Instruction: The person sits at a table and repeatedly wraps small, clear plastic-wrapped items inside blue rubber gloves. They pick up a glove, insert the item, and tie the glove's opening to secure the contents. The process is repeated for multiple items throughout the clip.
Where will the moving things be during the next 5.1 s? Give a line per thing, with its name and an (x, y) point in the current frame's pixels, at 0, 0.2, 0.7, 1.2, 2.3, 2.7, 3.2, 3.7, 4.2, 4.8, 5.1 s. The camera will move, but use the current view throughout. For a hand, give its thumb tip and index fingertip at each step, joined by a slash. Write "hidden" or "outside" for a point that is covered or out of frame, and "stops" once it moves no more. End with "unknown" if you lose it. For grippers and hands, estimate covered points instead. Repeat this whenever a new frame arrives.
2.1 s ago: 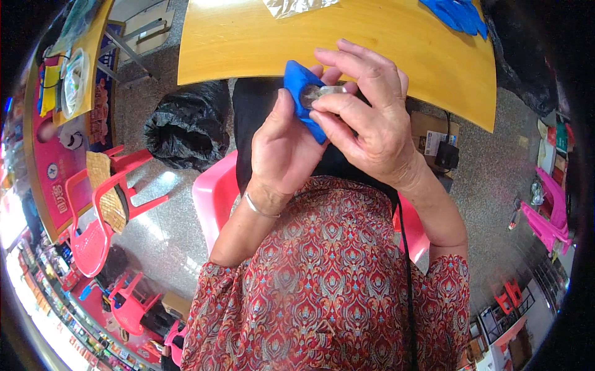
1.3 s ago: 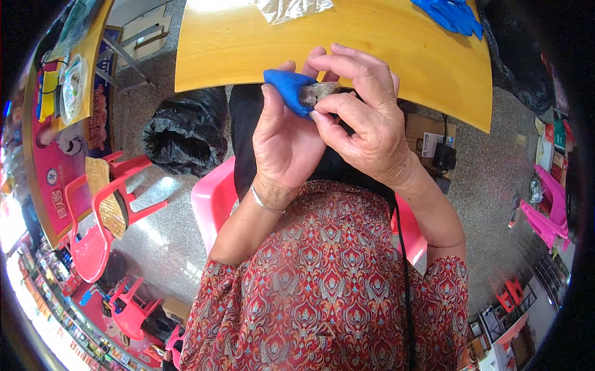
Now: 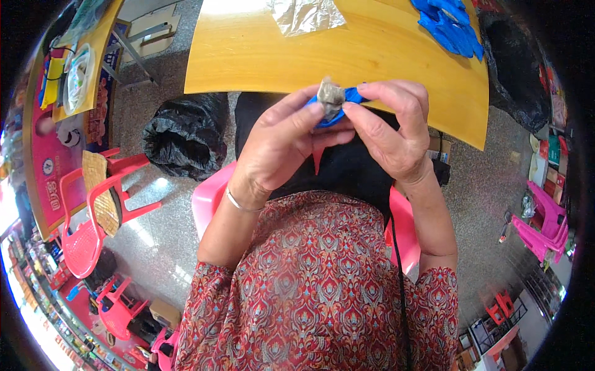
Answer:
blue glove-like pouch: (335, 106) (322, 112) (316, 102) (318, 103) (327, 105) (330, 94) (329, 105) (317, 107) (311, 119) (308, 130) (314, 110)
small clear plastic-wrapped packet: (330, 96) (324, 102) (313, 111) (317, 114) hidden hidden (337, 110) hidden hidden hidden hidden
left hand: (317, 102)/(334, 85) (311, 104)/(328, 93) (324, 110)/(314, 93) (328, 118)/(315, 84) (327, 110)/(319, 93) (333, 95)/(324, 83) (310, 100)/(328, 88) (302, 103)/(319, 88) (297, 110)/(312, 93) (326, 142)/(327, 75) (325, 126)/(339, 98)
right hand: (356, 117)/(352, 111) (353, 115)/(348, 108) (332, 116)/(339, 107) (336, 119)/(338, 114) (341, 114)/(353, 119) (341, 111)/(352, 109) (347, 104)/(354, 105) (332, 128)/(338, 111) (319, 147)/(319, 122) (323, 164)/(324, 123) (331, 149)/(329, 108)

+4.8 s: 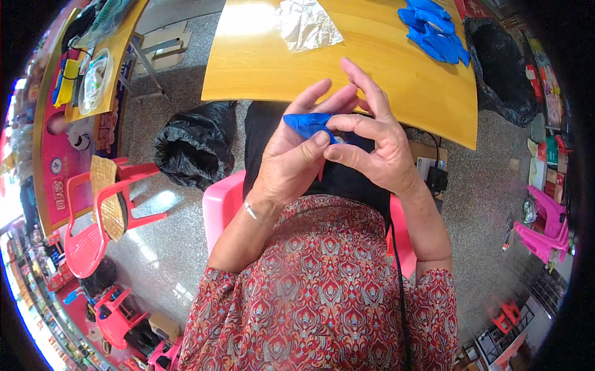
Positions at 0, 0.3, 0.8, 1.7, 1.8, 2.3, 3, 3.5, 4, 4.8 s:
blue glove-like pouch: (312, 125) (317, 110) (318, 119) (325, 127) (330, 131) (331, 134) (337, 132) (346, 137) (337, 120) (340, 121)
small clear plastic-wrapped packet: hidden hidden hidden (334, 131) (340, 139) (346, 141) (354, 145) (363, 153) (340, 131) hidden
left hand: (327, 131)/(327, 82) (326, 121)/(338, 101) (313, 119)/(327, 99) (323, 121)/(341, 112) (326, 125)/(344, 116) (338, 135)/(345, 123) (339, 144)/(332, 123) (346, 150)/(341, 132) (312, 122)/(327, 118) (318, 105)/(331, 87)
right hand: (325, 155)/(326, 120) (332, 142)/(330, 109) (336, 144)/(338, 115) (360, 116)/(356, 97) (352, 119)/(352, 98) (342, 129)/(338, 113) (354, 107)/(348, 100) (351, 107)/(345, 108) (350, 130)/(346, 92) (355, 116)/(355, 109)

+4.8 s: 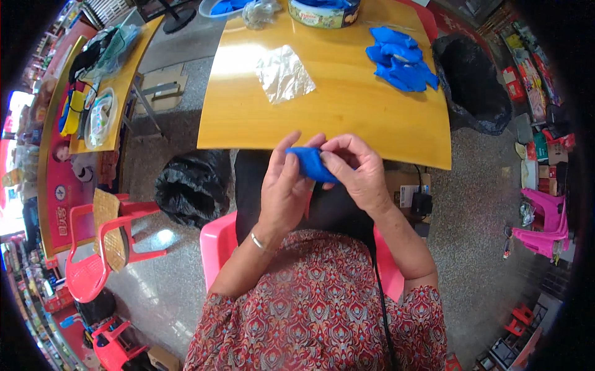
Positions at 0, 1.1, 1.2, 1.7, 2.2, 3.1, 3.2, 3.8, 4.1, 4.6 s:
blue glove-like pouch: (312, 164) (312, 165) (311, 164) (320, 161) (327, 163) (316, 158) (315, 158) (319, 148) (318, 138) (312, 140)
left hand: (291, 152)/(304, 134) (326, 170)/(323, 141) (325, 170)/(323, 141) (310, 161)/(310, 141) (301, 157)/(304, 148) (307, 159)/(308, 150) (308, 161)/(307, 150) (305, 153)/(305, 148) (297, 132)/(305, 127) (294, 137)/(295, 120)
right hand: (325, 158)/(325, 152) (322, 194)/(314, 158) (322, 191)/(314, 158) (331, 164)/(335, 149) (338, 160)/(342, 144) (324, 165)/(325, 148) (323, 166)/(321, 147) (329, 152)/(327, 141) (335, 139)/(331, 128) (334, 144)/(329, 128)

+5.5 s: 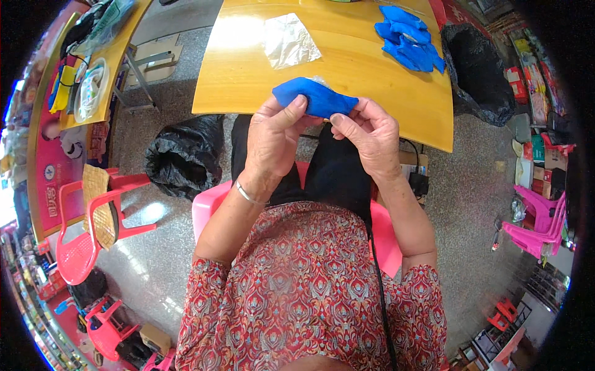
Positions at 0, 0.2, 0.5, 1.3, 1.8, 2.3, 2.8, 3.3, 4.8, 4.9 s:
blue glove-like pouch: (315, 98) (321, 105) (327, 110) (324, 112) (347, 103) (363, 99) (357, 84) (359, 75) (357, 107) (356, 106)
small clear plastic-wrapped packet: (318, 82) (330, 91) hidden hidden hidden hidden hidden hidden (372, 109) (373, 110)
left hand: (301, 100)/(307, 88) (313, 106)/(316, 93) (311, 103)/(320, 97) (317, 105)/(318, 97) (325, 88)/(336, 88) (295, 76)/(315, 79) (318, 103)/(323, 103) (296, 108)/(301, 108) (360, 123)/(364, 107) (359, 121)/(362, 105)
right hand: (334, 121)/(335, 110) (338, 124)/(337, 106) (334, 126)/(339, 97) (335, 126)/(336, 112) (350, 118)/(351, 100) (380, 103)/(384, 96) (360, 90)/(361, 70) (367, 75)/(372, 70) (391, 103)/(376, 92) (371, 126)/(365, 111)

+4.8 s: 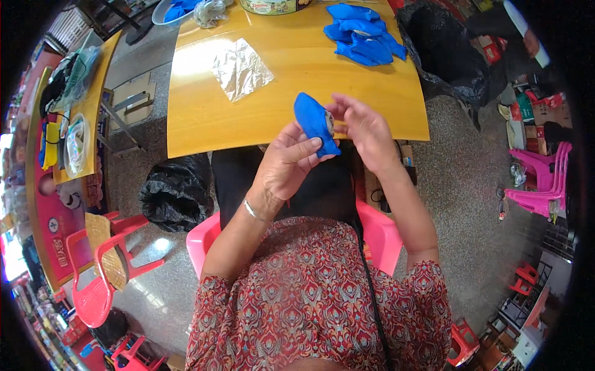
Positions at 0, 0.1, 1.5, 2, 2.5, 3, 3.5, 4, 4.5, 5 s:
blue glove-like pouch: (314, 123) (314, 122) (309, 154) (303, 153) (310, 145) (381, 38) (347, 9) hidden hidden hidden
small clear plastic-wrapped packet: (330, 122) (331, 122) (313, 146) (306, 144) (315, 139) hidden hidden hidden hidden hidden
blue glove-like pouch: hidden hidden hidden hidden hidden hidden hidden outside outside (266, 117)
left hand: (319, 139)/(323, 121) (319, 138)/(321, 119) (298, 152)/(311, 131) (291, 153)/(303, 132) (288, 134)/(307, 128) (284, 122)/(293, 118) (281, 118)/(288, 113) (257, 134)/(263, 127) (244, 115)/(245, 103) (247, 124)/(267, 117)
right hand: (348, 111)/(333, 102) (331, 139)/(325, 123) (326, 169)/(326, 145) (320, 172)/(315, 150) (327, 152)/(330, 139) (395, 43)/(392, 40) (354, 1)/outside outside outside (285, 109)/(277, 100)

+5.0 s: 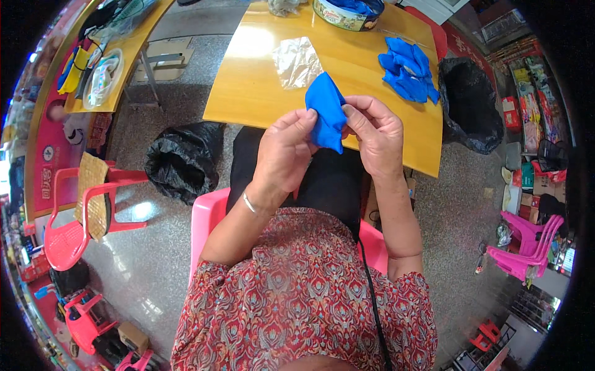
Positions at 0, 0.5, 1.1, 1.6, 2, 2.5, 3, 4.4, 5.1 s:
blue glove-like pouch: (326, 111) (322, 121) (320, 117) (318, 113) (324, 118) (316, 122) (319, 131) (315, 125) (306, 121)
left hand: (309, 111)/(325, 112) (331, 143)/(317, 128) (313, 122)/(312, 120) (315, 125)/(311, 117) (317, 127)/(315, 118) (313, 130)/(312, 123) (317, 136)/(315, 130) (298, 113)/(316, 117) (290, 109)/(307, 114)
right hand: (345, 110)/(339, 101) (334, 123)/(337, 108) (327, 117)/(329, 104) (327, 122)/(331, 114) (331, 124)/(337, 121) (325, 126)/(327, 119) (326, 128)/(328, 125) (327, 124)/(327, 115) (317, 141)/(317, 124)

